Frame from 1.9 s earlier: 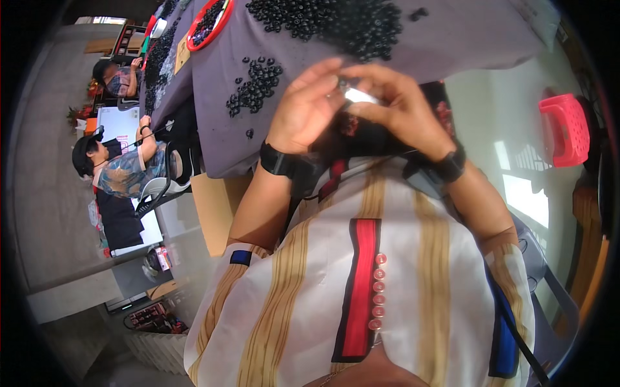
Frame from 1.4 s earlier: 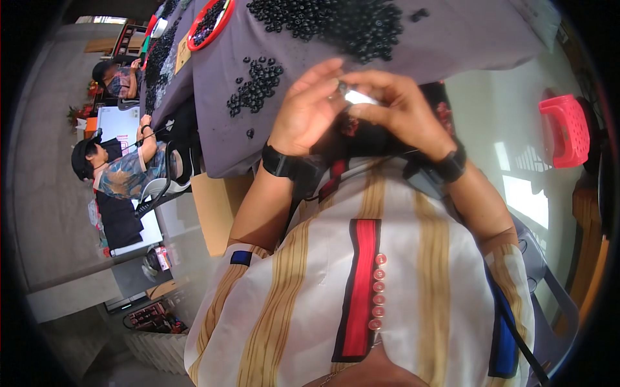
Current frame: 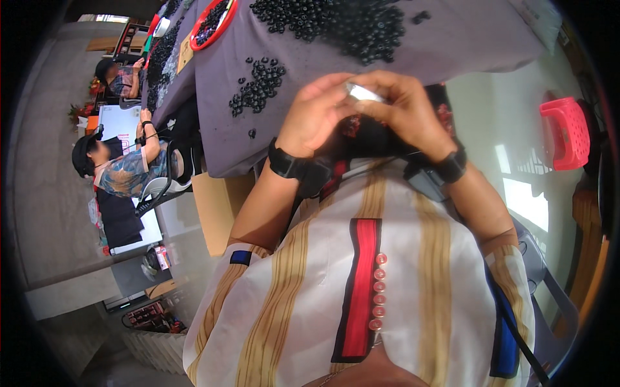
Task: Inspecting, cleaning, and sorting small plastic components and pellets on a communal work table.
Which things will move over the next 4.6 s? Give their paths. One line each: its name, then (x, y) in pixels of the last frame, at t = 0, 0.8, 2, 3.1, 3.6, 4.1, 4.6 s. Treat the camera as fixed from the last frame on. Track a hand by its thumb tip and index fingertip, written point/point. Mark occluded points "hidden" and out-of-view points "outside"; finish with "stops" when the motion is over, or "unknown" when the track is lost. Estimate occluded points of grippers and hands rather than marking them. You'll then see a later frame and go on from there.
small metal trimming knife: (365, 94) (364, 98) (364, 91) (438, 44) (403, 36) (364, 30) outside
large heap of black plastic parts: (337, 19) (337, 19) (337, 19) (337, 19) outside outside (331, 2)
left hand: (343, 88)/(352, 76) (335, 81)/(344, 72) (335, 80)/(349, 71) (275, 78)/(269, 63) (377, 59)/(371, 26) (347, 49)/(347, 22) (280, 16)/(270, 10)
right hand: (359, 105)/(351, 85) (359, 110)/(349, 81) (363, 103)/(352, 82) (428, 56)/(425, 31) (404, 60)/(396, 14) (370, 50)/(355, 9) outside

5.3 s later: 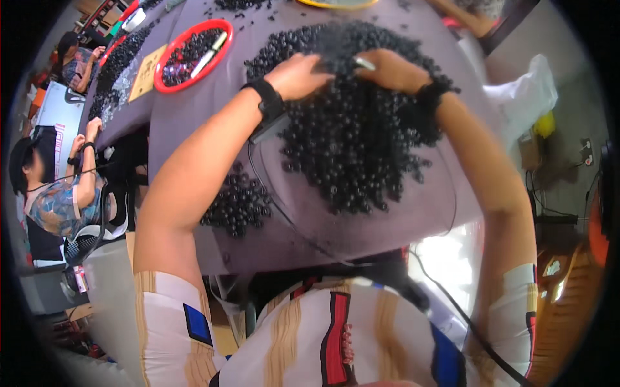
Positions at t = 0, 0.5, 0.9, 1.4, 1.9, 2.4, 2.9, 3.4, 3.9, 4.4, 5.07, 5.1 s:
small metal trimming knife: (365, 64) (383, 93) (394, 106) (447, 240) (417, 265) (404, 260) (381, 255) (385, 290) (375, 309) (388, 298) (381, 304) (381, 302)
large heap of black plastic parts: (351, 111) (352, 121) (351, 108) (358, 151) stops
small black plastic part: hidden hidden hidden hidden hidden hidden hidden (355, 266) (363, 281) (358, 285) (367, 299) (367, 299)
left hand: (329, 80)/(319, 60) (353, 111)/(353, 88) (370, 136)/(363, 105) (327, 235)/(329, 209) (326, 213)/(324, 202) (326, 201)/(324, 194) (316, 202)/(316, 193) (347, 271)/(354, 259) (354, 284)/(364, 271) (347, 287)/(358, 279) (358, 298)/(366, 292) (358, 300)/(366, 293)
right hand: (356, 71)/(358, 64) (379, 101)/(372, 90) (397, 114)/(385, 99) (428, 241)/(421, 217) (410, 271)/(405, 250) (398, 262)/(390, 249) (372, 264)/(367, 246) (385, 294)/(384, 279) (369, 313)/(379, 293) (379, 307)/(383, 289) (372, 311)/(379, 293) (372, 308)/(378, 292)

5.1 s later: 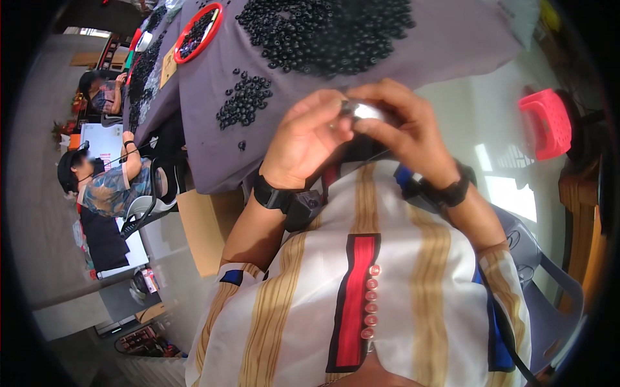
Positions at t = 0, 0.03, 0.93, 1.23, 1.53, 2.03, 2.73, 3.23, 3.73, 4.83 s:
small metal trimming knife: (367, 112) (368, 112) (366, 125) (366, 126) (363, 132) (364, 128) (364, 125) (365, 116) (365, 121) (374, 99)
small black plastic part: (346, 106) (346, 106) (343, 113) (345, 118) (340, 118) (344, 117) (346, 114) (349, 110) (349, 114) hidden
left hand: (332, 103)/(341, 98) (332, 104)/(341, 98) (334, 112)/(337, 92) (333, 113)/(344, 96) (329, 114)/(341, 91) (335, 106)/(348, 88) (337, 109)/(348, 88) (341, 101)/(352, 84) (342, 102)/(353, 83) (310, 78)/(307, 71)
right hand: (362, 125)/(355, 94) (363, 125)/(355, 96) (361, 139)/(346, 104) (360, 141)/(347, 111) (359, 149)/(342, 112) (358, 143)/(345, 108) (359, 138)/(344, 106) (362, 132)/(346, 103) (361, 132)/(348, 106) (371, 107)/(365, 95)

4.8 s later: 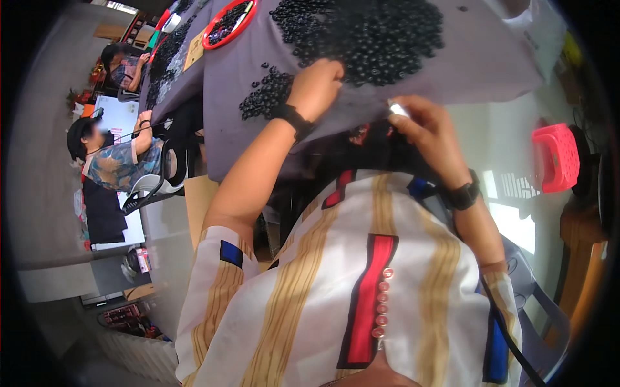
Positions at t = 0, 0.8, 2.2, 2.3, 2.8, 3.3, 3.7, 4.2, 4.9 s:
small metal trimming knife: (399, 111) (396, 119) (392, 134) (392, 136) (392, 135) (391, 136) (391, 133) (391, 132) (391, 139)
small black plastic part: hidden (373, 102) (373, 122) (373, 123) (372, 123) (374, 124) (372, 121) (375, 130) (375, 136)
left hand: (337, 83)/(336, 75) (361, 98)/(371, 89) (365, 114)/(382, 93) (365, 117)/(382, 93) (366, 118)/(383, 94) (365, 121)/(382, 93) (363, 116)/(380, 98) (366, 123)/(380, 101) (367, 127)/(384, 101)
right hand: (395, 118)/(391, 107) (387, 129)/(389, 94) (385, 147)/(374, 114) (386, 149)/(374, 117) (387, 149)/(372, 117) (388, 148)/(374, 113) (386, 147)/(373, 113) (385, 143)/(373, 114) (385, 155)/(374, 127)

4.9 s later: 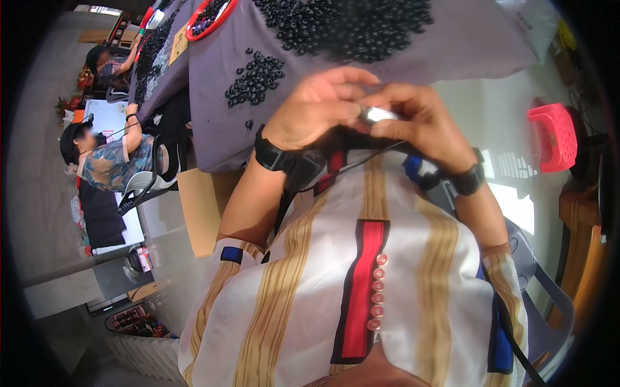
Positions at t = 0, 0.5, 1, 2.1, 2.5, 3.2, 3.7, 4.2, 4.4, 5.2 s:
small metal trimming knife: (381, 114) (387, 92) (385, 95) (384, 93) (386, 99) (386, 100) (382, 101) (385, 90) (386, 89) (383, 93)
small black plastic part: hidden hidden hidden hidden (359, 76) (366, 89) (364, 89) (335, 85) hidden hidden
left hand: (354, 103)/(372, 76) (263, 67)/(264, 64) (287, 49)/(282, 47) (318, 67)/(318, 64) (340, 73)/(346, 68) (352, 85)/(355, 76) (350, 84)/(354, 73) (327, 79)/(328, 72) (258, 64)/(257, 63) (292, 53)/(288, 49)
right hand: (376, 131)/(363, 103) (383, 103)/(378, 87) (383, 103)/(378, 89) (380, 101)/(376, 90) (380, 113)/(374, 77) (377, 110)/(369, 84) (372, 112)/(366, 85) (379, 99)/(374, 85) stops

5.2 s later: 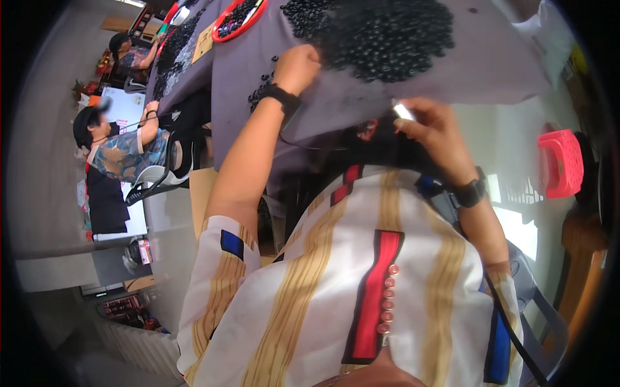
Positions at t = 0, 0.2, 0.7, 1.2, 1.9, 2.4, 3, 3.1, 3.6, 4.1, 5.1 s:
small metal trimming knife: (403, 113) (399, 113) (405, 113) (401, 117) (401, 122) (411, 99) (406, 104) (405, 106) (406, 108) (401, 114) (399, 121)
small black plastic part: hidden (339, 64) (382, 92) (384, 106) (383, 110) hidden hidden hidden hidden hidden hidden
small black plastic part: hidden hidden hidden hidden hidden hidden hidden hidden (379, 96) (384, 99) (384, 110)
left hand: (317, 65)/(313, 61) (326, 66)/(331, 60) (370, 90)/(382, 75) (375, 102)/(389, 84) (373, 104)/(391, 84) (291, 74)/(293, 70) (330, 72)/(325, 65) (328, 73)/(324, 66) (370, 91)/(379, 87) (376, 91)/(383, 90) (377, 104)/(382, 93)
right hand: (401, 122)/(395, 106) (400, 124)/(394, 101) (406, 119)/(398, 89) (401, 125)/(390, 100) (397, 132)/(386, 105) (410, 105)/(404, 93) (407, 110)/(401, 101) (406, 110)/(399, 102) (404, 117)/(403, 96) (398, 124)/(395, 95) (396, 131)/(388, 105)

